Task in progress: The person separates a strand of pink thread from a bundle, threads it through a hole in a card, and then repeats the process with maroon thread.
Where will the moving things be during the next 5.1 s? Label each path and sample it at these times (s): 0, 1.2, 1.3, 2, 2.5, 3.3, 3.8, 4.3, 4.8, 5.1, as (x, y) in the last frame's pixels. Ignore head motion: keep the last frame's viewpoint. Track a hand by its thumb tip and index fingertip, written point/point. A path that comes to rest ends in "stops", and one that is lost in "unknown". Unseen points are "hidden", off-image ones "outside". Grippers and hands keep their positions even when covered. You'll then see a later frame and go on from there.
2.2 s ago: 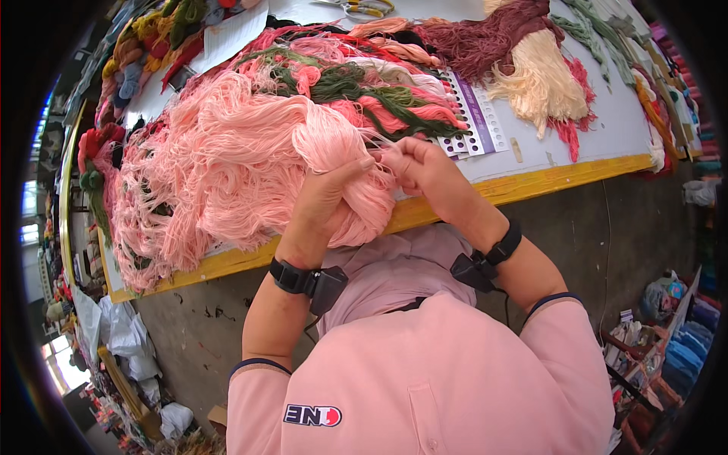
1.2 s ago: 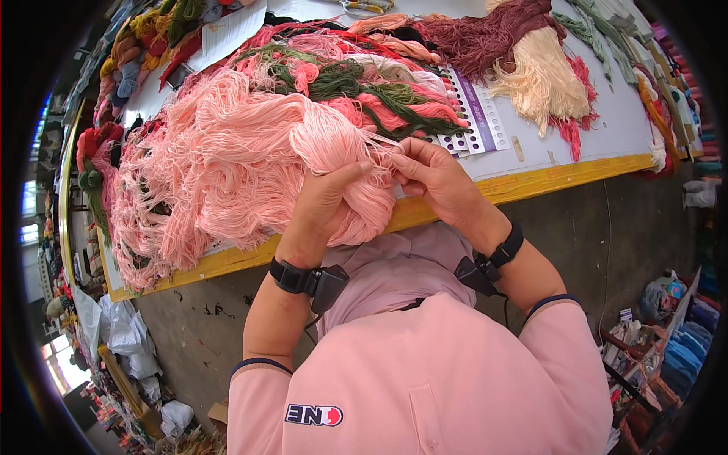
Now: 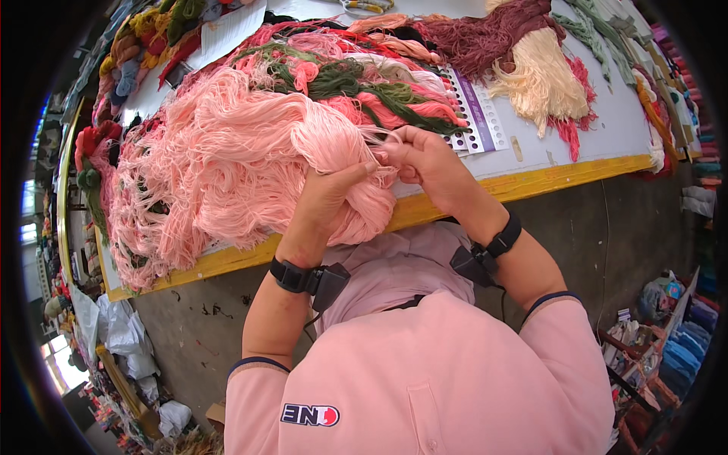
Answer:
left hand: (374, 168)/(373, 145) (372, 165)/(367, 129) (372, 165)/(368, 131) (371, 164)/(371, 143) (373, 162)/(369, 129) (373, 164)/(374, 145) (364, 157)/(367, 141) (371, 163)/(374, 145) stops
right hand: (387, 147)/(387, 151) (390, 163)/(391, 165) (391, 162)/(392, 164) (396, 146)/(395, 156) (386, 168)/(385, 168) (389, 162)/(386, 163) (395, 159)/(392, 163) (386, 163)/(385, 164) (395, 154)/(398, 163) (398, 151)/(400, 159)

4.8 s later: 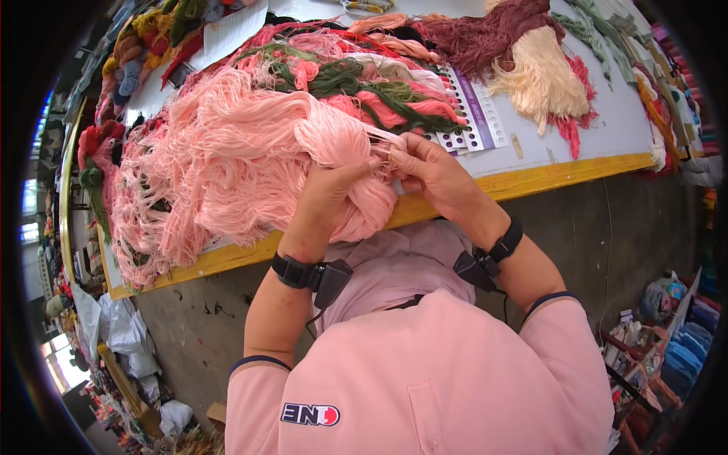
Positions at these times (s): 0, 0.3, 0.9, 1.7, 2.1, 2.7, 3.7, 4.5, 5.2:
large light pink thread bundle: (275, 147) (276, 145) (275, 143) (204, 174) (273, 90) (305, 110) (304, 111) (293, 120) (289, 116)
white and purple punched thread card: (466, 111) (466, 111) (466, 111) (466, 111) (466, 111) (466, 120) (465, 105) (457, 100) (458, 110)
length of light pink thread: (387, 136) (390, 135) (388, 135) (486, 148) (593, 169) (554, 172) (513, 169) (503, 159) (510, 183)
left hand: (375, 162)/(374, 144) (374, 164)/(373, 143) (364, 161)/(370, 145) (110, 168)/(111, 159) (339, 91)/(349, 91) (436, 149)/(432, 146) (437, 147)/(439, 140) (435, 136)/(435, 130) (410, 123)/(417, 124)
right hand: (394, 152)/(398, 161) (398, 149)/(400, 157) (393, 149)/(397, 157) (631, 156)/(634, 169) (503, 127)/(501, 137) (541, 98)/(534, 96) (441, 140)/(446, 139) (440, 132)/(442, 129) (441, 137)/(443, 129)

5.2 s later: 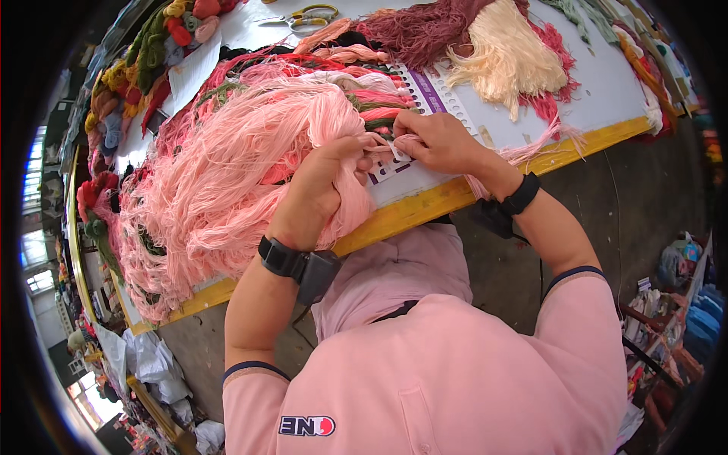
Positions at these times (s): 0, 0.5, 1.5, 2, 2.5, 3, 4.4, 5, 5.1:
large light pink thread bundle: (245, 159) (266, 166) (234, 162) (257, 163) (211, 196) (203, 197) (226, 187) stops
white and purple punched thread card: (413, 114) (411, 104) (413, 108) (418, 109) (427, 107) (417, 113) (409, 121) stops
length of light pink thread: (475, 185) (473, 177) (368, 155) (388, 154) (329, 160) stops
left hand: (363, 140)/(372, 138) (399, 175)/(402, 149) (361, 147)/(362, 135) (396, 162)/(389, 152) (153, 172)/(163, 163) (287, 161)/(322, 139) (308, 183)/(326, 166) (314, 184)/(323, 168) (309, 181)/(318, 168)
right hand: (402, 144)/(405, 135) (400, 140)/(406, 140) (400, 153)/(402, 143) (396, 147)/(403, 138) (389, 183)/(376, 151) (371, 155)/(370, 146) (331, 200)/(331, 201) (324, 200)/(325, 199) (325, 198)/(327, 195)

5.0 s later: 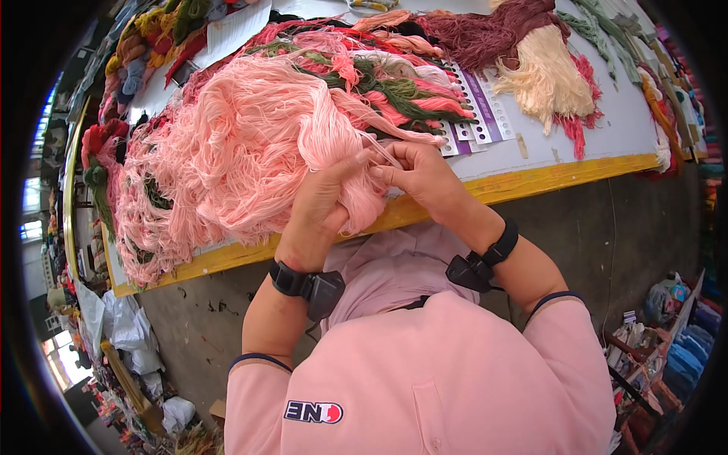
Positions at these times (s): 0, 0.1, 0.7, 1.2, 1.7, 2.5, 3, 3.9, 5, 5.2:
left hand: (362, 154)/(370, 141) (357, 150)/(366, 140) (359, 158)/(363, 143) (349, 153)/(360, 145) (367, 166)/(367, 147) (367, 171)/(362, 147) (368, 163)/(367, 141) (356, 157)/(362, 143) (343, 150)/(357, 138) (339, 149)/(356, 137)
right hand: (371, 171)/(369, 171) (371, 169)/(372, 167) (377, 172)/(380, 175) (371, 184)/(370, 178) (385, 173)/(389, 179) (391, 162)/(391, 169) (374, 183)/(373, 180) (377, 173)/(380, 174) (378, 163)/(377, 166) (375, 169)/(370, 169)

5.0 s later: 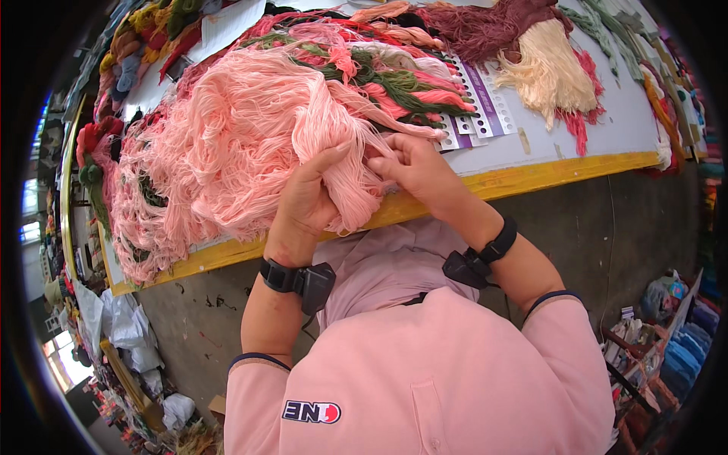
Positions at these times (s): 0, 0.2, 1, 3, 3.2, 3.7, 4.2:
large light pink thread bundle: (264, 135) (263, 134) (267, 135) (264, 97) (300, 103) (312, 101) (307, 99)
length of light pink thread: (380, 144) (379, 143) (384, 145) (585, 178) (554, 167) (465, 112) (454, 136)
left hand: (341, 144)/(355, 132) (337, 143)/(354, 131) (367, 160)/(366, 137) (338, 90)/(349, 88) (441, 115)/(442, 118) (452, 128)/(450, 119) (457, 128)/(460, 122)
right hand: (376, 157)/(376, 160) (373, 164)/(369, 163) (383, 164)/(383, 172) (500, 105)/(498, 114) (482, 100)/(476, 111) (474, 117)/(475, 126) (460, 126)/(461, 122)

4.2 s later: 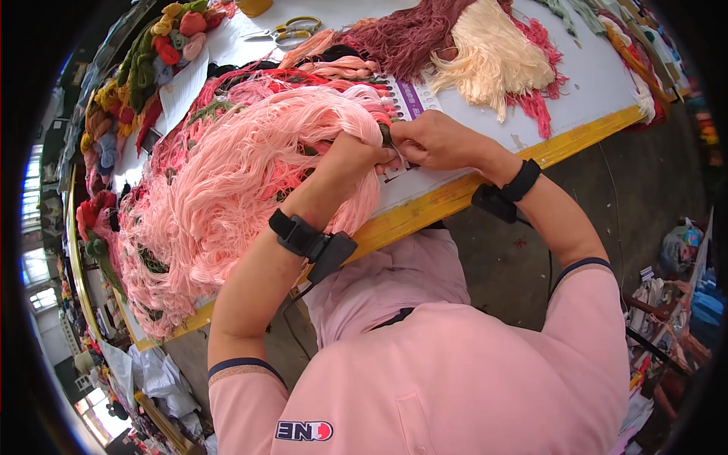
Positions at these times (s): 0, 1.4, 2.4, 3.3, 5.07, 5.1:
large light pink thread bundle: (250, 165) (265, 179) (220, 159) (265, 164) (231, 201) (232, 200)
white and purple punched thread card: (400, 111) (409, 113) (399, 117) (403, 110) (396, 132) (396, 132)
length of light pink thread: (398, 159) (463, 190) (353, 162) (399, 153) (340, 166) (340, 166)
left hand: (398, 151)/(400, 143) (396, 186)/(405, 166) (311, 155)/(311, 142) (394, 155)/(387, 142) (315, 197)/(315, 169) (316, 197)/(316, 168)
right hand: (403, 147)/(404, 142) (399, 141)/(409, 140) (399, 159)/(398, 147) (405, 151)/(406, 144) (335, 192)/(338, 198) (336, 190)/(340, 196)

